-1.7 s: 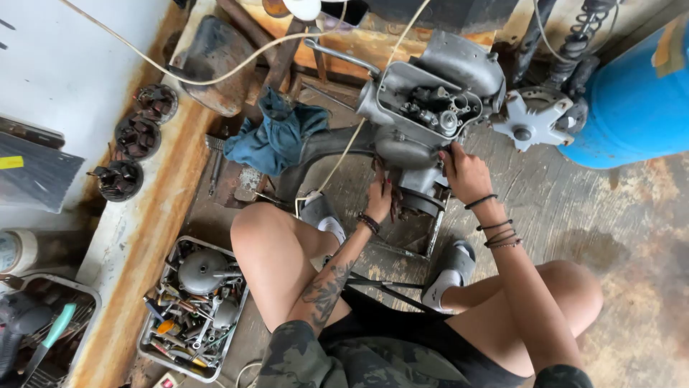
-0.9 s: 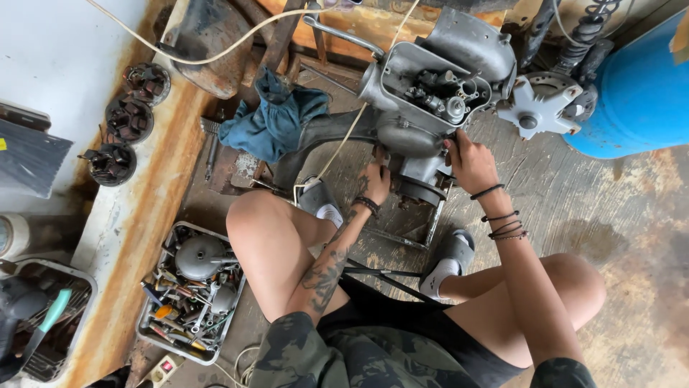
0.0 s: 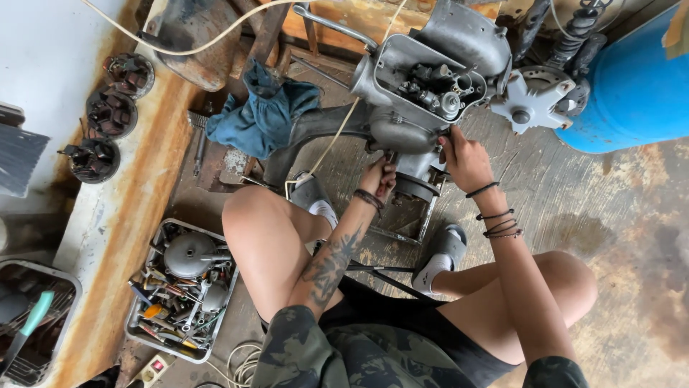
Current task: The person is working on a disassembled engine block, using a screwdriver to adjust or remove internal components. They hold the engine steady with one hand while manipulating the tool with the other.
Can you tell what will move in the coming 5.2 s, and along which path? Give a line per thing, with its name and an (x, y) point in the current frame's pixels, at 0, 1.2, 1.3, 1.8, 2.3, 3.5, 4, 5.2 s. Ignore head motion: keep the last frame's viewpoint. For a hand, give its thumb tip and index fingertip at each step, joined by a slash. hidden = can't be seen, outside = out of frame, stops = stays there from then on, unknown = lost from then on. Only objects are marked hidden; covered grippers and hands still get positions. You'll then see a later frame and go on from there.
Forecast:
dirty pink toothbrush: (389, 163) (418, 178) (417, 177) (452, 161) (431, 174) (458, 171) (475, 174) (472, 171)
left hand: (387, 160)/(390, 160) (420, 177)/(416, 172) (424, 178)/(416, 172) (389, 81)/(388, 66) (426, 132)/(424, 66) (406, 124)/(416, 83) (403, 119)/(417, 83) (289, 80)/(375, 34)
right hand: (438, 140)/(444, 141) (412, 207)/(413, 197) (414, 205)/(412, 200) (452, 178)/(453, 183) (445, 180)/(447, 181) (462, 176)/(461, 179) (490, 184)/(485, 182) (486, 176)/(483, 169)

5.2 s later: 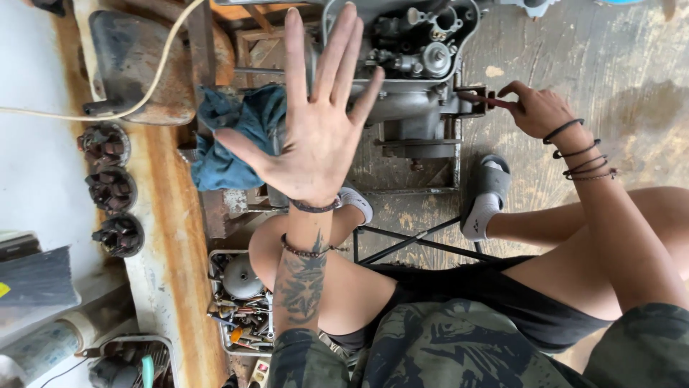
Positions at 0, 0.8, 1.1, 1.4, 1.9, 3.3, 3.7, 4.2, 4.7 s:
dirty pink toothbrush: (491, 101) (486, 112) (492, 113) (491, 86) (440, 109) (440, 127) (449, 91) (456, 73) (456, 72)
left hand: (220, 139)/(298, 20) (224, 120)/(326, 23) (347, 89)/(341, 63) (374, 80)/(380, 65) (394, 65)/(398, 57) (396, 68)/(394, 48) stops
right hand: (511, 101)/(505, 93) (508, 114)/(498, 103) (513, 115)/(502, 107) (509, 93)/(506, 96) (444, 119)/(431, 134) (445, 126)/(446, 152) (455, 91)/(461, 121) (459, 78)/(466, 100) (458, 72)/(456, 87)

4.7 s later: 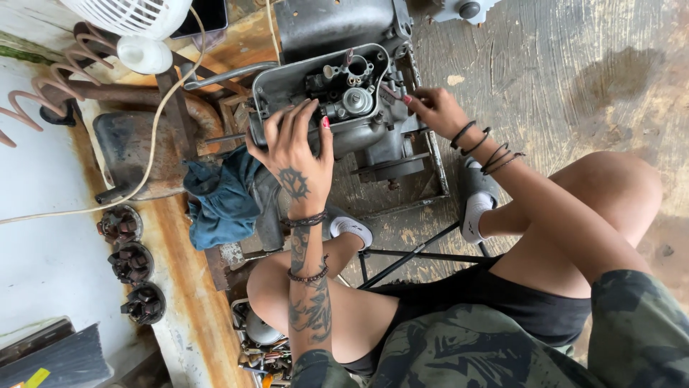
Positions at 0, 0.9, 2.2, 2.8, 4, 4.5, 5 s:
dirty pink toothbrush: (401, 97) (399, 102) (402, 92) (403, 92) (410, 96) (410, 116) (405, 118)
right hand: (402, 97)/(406, 109) (403, 107)/(405, 118) (411, 109)/(397, 81) (409, 109)/(394, 83) (412, 101)/(400, 82) (413, 125)/(405, 107) (409, 128)/(400, 109)

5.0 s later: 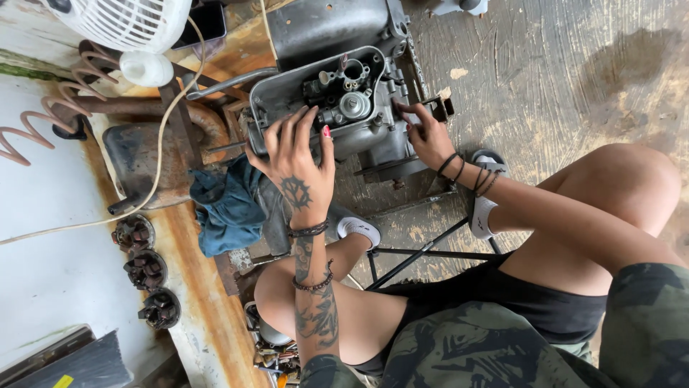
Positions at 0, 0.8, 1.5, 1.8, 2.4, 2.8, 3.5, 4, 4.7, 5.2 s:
dirty pink toothbrush: (407, 119) (405, 117) (407, 113) (408, 114) (416, 109) (394, 109) (411, 86) (380, 112) (382, 96) (388, 103)
left hand: (324, 129)/(316, 112) (324, 129)/(317, 113) (323, 129)/(316, 112) (324, 130)/(317, 114) (324, 131)/(316, 115) (324, 133)/(316, 116) (329, 137)/(314, 116) (331, 137)/(314, 116) (340, 137)/(319, 115) (345, 139)/(326, 115)
right hand: (412, 128)/(401, 110) (411, 125)/(399, 105) (413, 122)/(402, 104) (413, 124)/(405, 106) (419, 121)/(415, 103) (403, 111)/(397, 106) (412, 82)/(416, 84) (371, 114)/(394, 103) (394, 99)/(393, 92) (401, 107)/(401, 103)

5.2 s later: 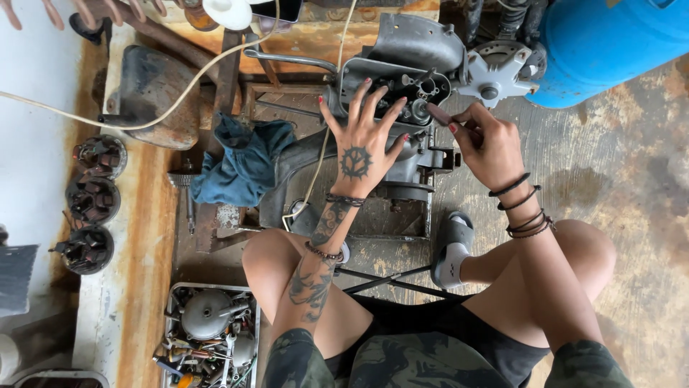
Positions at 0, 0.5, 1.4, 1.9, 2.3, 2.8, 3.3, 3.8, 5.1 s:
dirty pink toothbrush: (447, 120) (443, 126) (442, 125) (449, 134) (487, 137) (426, 116) (433, 113) (433, 111) (430, 107)
left hand: (403, 132)/(403, 104) (401, 138)/(406, 101) (396, 139)/(402, 100) (388, 156)/(400, 99) (390, 172)/(393, 119) (383, 175)/(389, 113) (375, 156)/(383, 95) (377, 169)/(386, 105) (370, 157)/(382, 99)
right hand: (456, 127)/(458, 123) (451, 137)/(446, 106) (446, 141)/(437, 114) (447, 147)/(439, 118) (499, 148)/(485, 126) (433, 131)/(441, 117) (445, 122)/(455, 112) (447, 132)/(445, 122) (446, 134)/(443, 115)

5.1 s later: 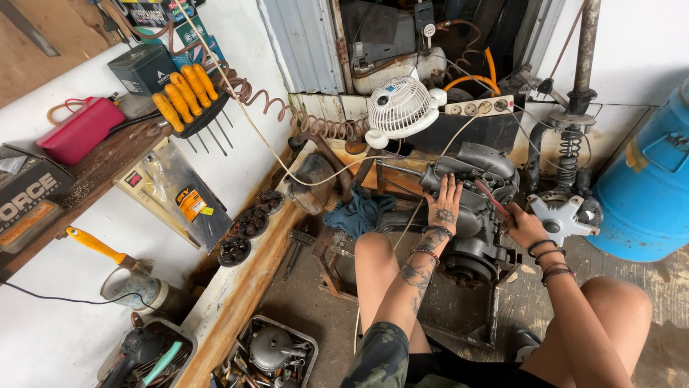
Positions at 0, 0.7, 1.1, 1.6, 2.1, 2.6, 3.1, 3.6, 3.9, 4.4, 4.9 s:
dirty pink toothbrush: (494, 200) (493, 211) (491, 215) (508, 203) (506, 197) (509, 194) (512, 196) (517, 200) (526, 198) (534, 191) (514, 197)
left hand: (446, 226)/(460, 182) (445, 206)/(460, 182) (449, 210)/(460, 182) (468, 204)/(468, 181) (486, 188)/(486, 172) (483, 192)/(487, 168) (480, 191)/(484, 177) (480, 195)/(484, 180) (480, 197)/(483, 181) (480, 197)/(483, 176) (486, 205)/(485, 177)
right hand: (506, 219)/(504, 208) (504, 227)/(504, 221) (505, 231)/(504, 217) (520, 220)/(523, 213) (515, 206)/(515, 206) (517, 202)/(518, 202) (520, 203)/(519, 204) (527, 207)/(525, 206) (536, 205)/(535, 201) (539, 199)/(540, 207) (517, 201)/(522, 219)

